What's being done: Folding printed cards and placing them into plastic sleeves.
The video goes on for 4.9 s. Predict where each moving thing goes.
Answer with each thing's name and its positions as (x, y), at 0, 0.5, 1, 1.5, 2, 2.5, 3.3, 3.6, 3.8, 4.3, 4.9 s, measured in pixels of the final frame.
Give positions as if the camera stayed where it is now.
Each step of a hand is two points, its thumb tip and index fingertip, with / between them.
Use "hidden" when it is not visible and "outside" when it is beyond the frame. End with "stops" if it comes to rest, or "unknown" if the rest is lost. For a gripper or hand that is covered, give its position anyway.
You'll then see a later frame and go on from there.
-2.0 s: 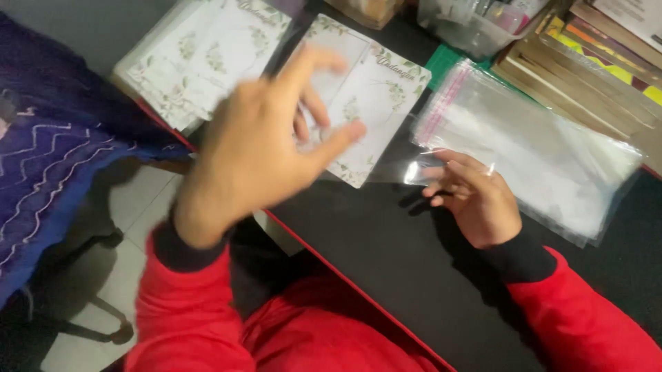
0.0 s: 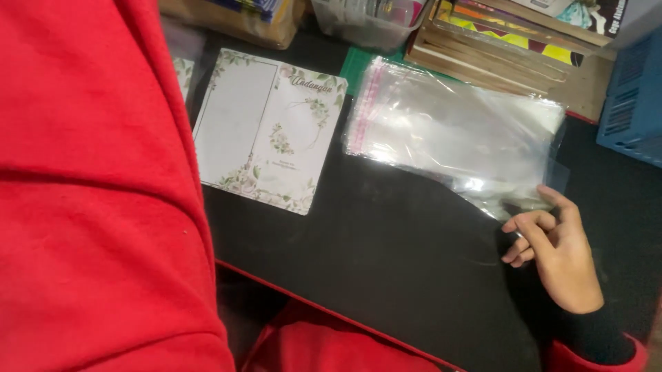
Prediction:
floral printed invitation card: (267, 129) (267, 129) (267, 129) (262, 140) (257, 129) (319, 253) (296, 266) (302, 298) (318, 290) (321, 256) (308, 239)
clear plastic sleeve: (476, 155) (472, 156) (457, 159) stops
right hand: (523, 216)/(540, 191) (521, 220)/(539, 188) (560, 215)/(602, 197) (455, 252)/(461, 223) (451, 246)/(452, 219) (402, 226)/(423, 197) (369, 244)/(370, 233) (350, 249)/(359, 243) (349, 240)/(360, 244) (366, 233)/(369, 228) (373, 219)/(371, 220)

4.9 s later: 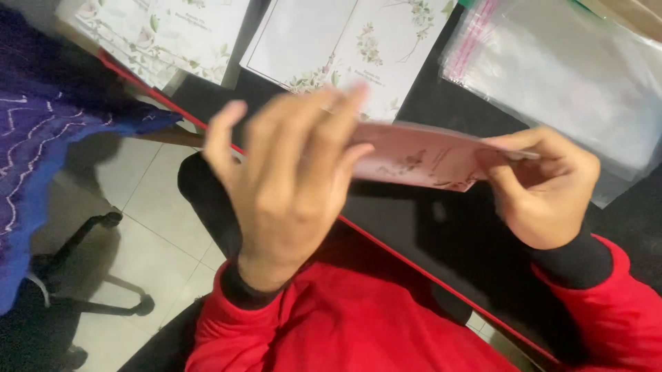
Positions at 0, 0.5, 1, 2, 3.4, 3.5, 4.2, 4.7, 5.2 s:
floral printed invitation card: (414, 155) (398, 223) (434, 261) (439, 253) (509, 97) (519, 95) (471, 107) (477, 108) (482, 114)
clear plastic sleeve: (559, 105) (559, 105) (559, 105) (593, 104) (346, 168) (342, 172) (303, 157) (291, 163) (283, 199)
left hand: (364, 135)/(366, 124) (397, 213)/(386, 171) (399, 86)/(386, 99) (533, 29)/(510, 24) (287, 193)/(261, 180) (272, 192)/(254, 182) (238, 167)/(241, 159) (253, 161)/(221, 143) (213, 161)/(177, 130)
right hand: (474, 152)/(470, 154) (450, 211)/(433, 191) (428, 217)/(409, 214) (444, 218)/(421, 222) (517, 133)/(492, 83) (529, 126)/(510, 77) (467, 142)/(484, 110) (473, 144)/(476, 105) (478, 143)/(474, 93)

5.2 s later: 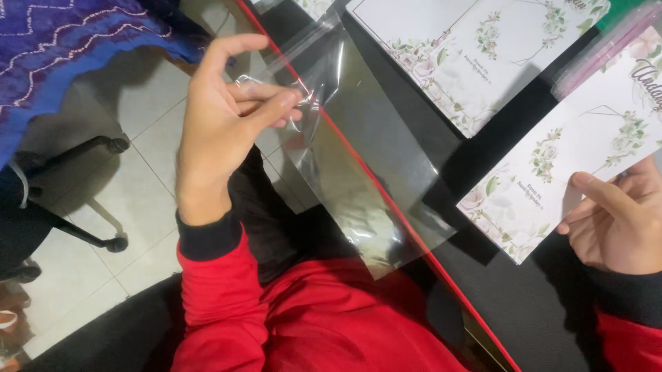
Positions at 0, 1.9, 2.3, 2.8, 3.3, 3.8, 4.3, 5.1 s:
floral printed invitation card: (579, 150) (573, 174) (544, 201) outside (629, 136) (626, 139) (605, 127) (584, 126)
clear plastic sleeve: (357, 160) (410, 178) (410, 193) (445, 174) (463, 197) (466, 204) (471, 215) (484, 207)
left hand: (292, 93)/(266, 46) (449, 103)/(449, 100) (451, 103)/(447, 103) (452, 115)/(449, 110) (473, 119)/(464, 134) (483, 130)/(467, 144) (497, 141)/(490, 150) (520, 160)/(528, 77)
right hand: (577, 175)/(590, 121) (579, 231)/(606, 217) (518, 229)/(589, 159) outside outside outside/(630, 188) (612, 158)/(646, 168) (605, 173)/(610, 175)

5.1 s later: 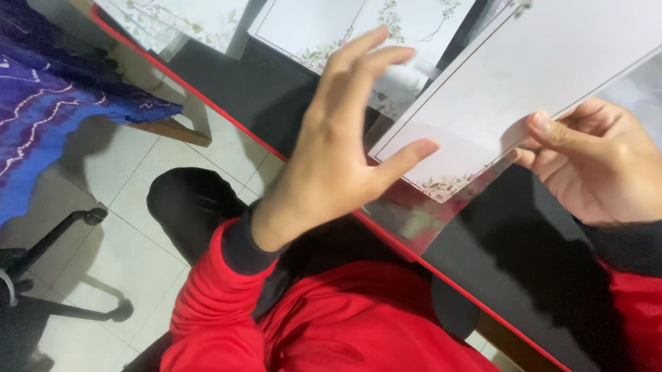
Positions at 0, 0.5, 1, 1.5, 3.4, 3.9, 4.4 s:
floral printed invitation card: (502, 88) (532, 111) (412, 142) (389, 150) (249, 112) (248, 96) (255, 98)
clear plastic sleeve: (419, 196) (440, 205) (343, 220) (318, 224) (243, 162) (248, 151) (255, 155)
left hand: (439, 143)/(417, 66) (415, 185)/(414, 134) (300, 214)/(284, 200) (284, 217)/(269, 204) (188, 150)/(191, 154) (193, 139)/(194, 143) (194, 150)/(192, 151)
right hand: (534, 127)/(537, 129) (564, 162)/(556, 113) (431, 215)/(459, 146) (398, 212)/(470, 246) unknown

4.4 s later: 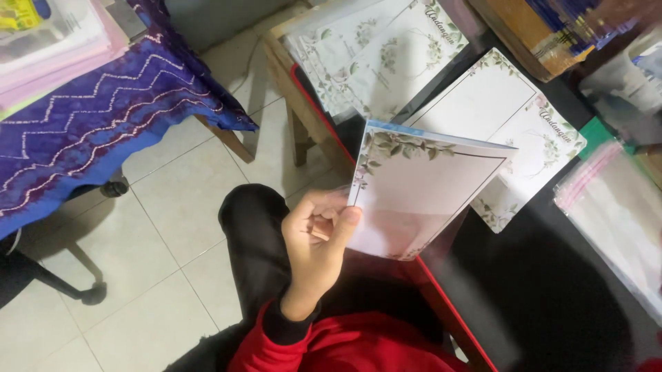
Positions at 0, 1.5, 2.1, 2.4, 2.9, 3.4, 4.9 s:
floral printed invitation card: (422, 189) (387, 233) (365, 193) (383, 218) (469, 167) (547, 136) (376, 48)
clear plastic sleeve: (403, 229) (387, 229) (361, 180) (378, 205) (469, 166) (554, 135) (377, 48)
left hand: (354, 208)/(346, 205) (327, 217)/(329, 211) (338, 204)/(326, 189) (356, 229)/(336, 180) (411, 183)/(438, 175) (380, 84)/(344, 7) (353, 77)/(362, 39)

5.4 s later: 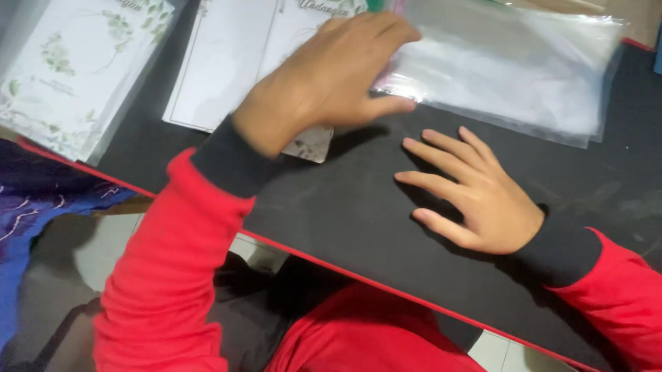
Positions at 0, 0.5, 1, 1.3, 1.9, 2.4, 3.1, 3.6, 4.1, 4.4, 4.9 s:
clear plastic sleeve: (502, 67) (500, 69) (526, 62) (523, 110) (406, 172) (398, 232) (295, 250) (306, 271) (315, 265) (318, 268) (320, 270)
left hand: (406, 100)/(413, 29) (427, 63)/(430, 50) (459, 30)/(450, 35) (440, 111)/(420, 122) (320, 235)/(325, 222) (284, 233)/(279, 240) (219, 240)/(223, 247) (232, 233)/(242, 238) (269, 274)/(206, 184) (271, 252)/(236, 188) (282, 249)/(275, 212)
right hand: (418, 213)/(401, 177) (419, 208)/(401, 174) (460, 159)/(449, 146) (546, 91)/(494, 94) (497, 136)/(458, 129) (529, 206)/(482, 239) (296, 207)/(289, 202) (295, 222)/(290, 209) (297, 203)/(305, 204) (302, 212)/(299, 203) (298, 216)/(299, 220)

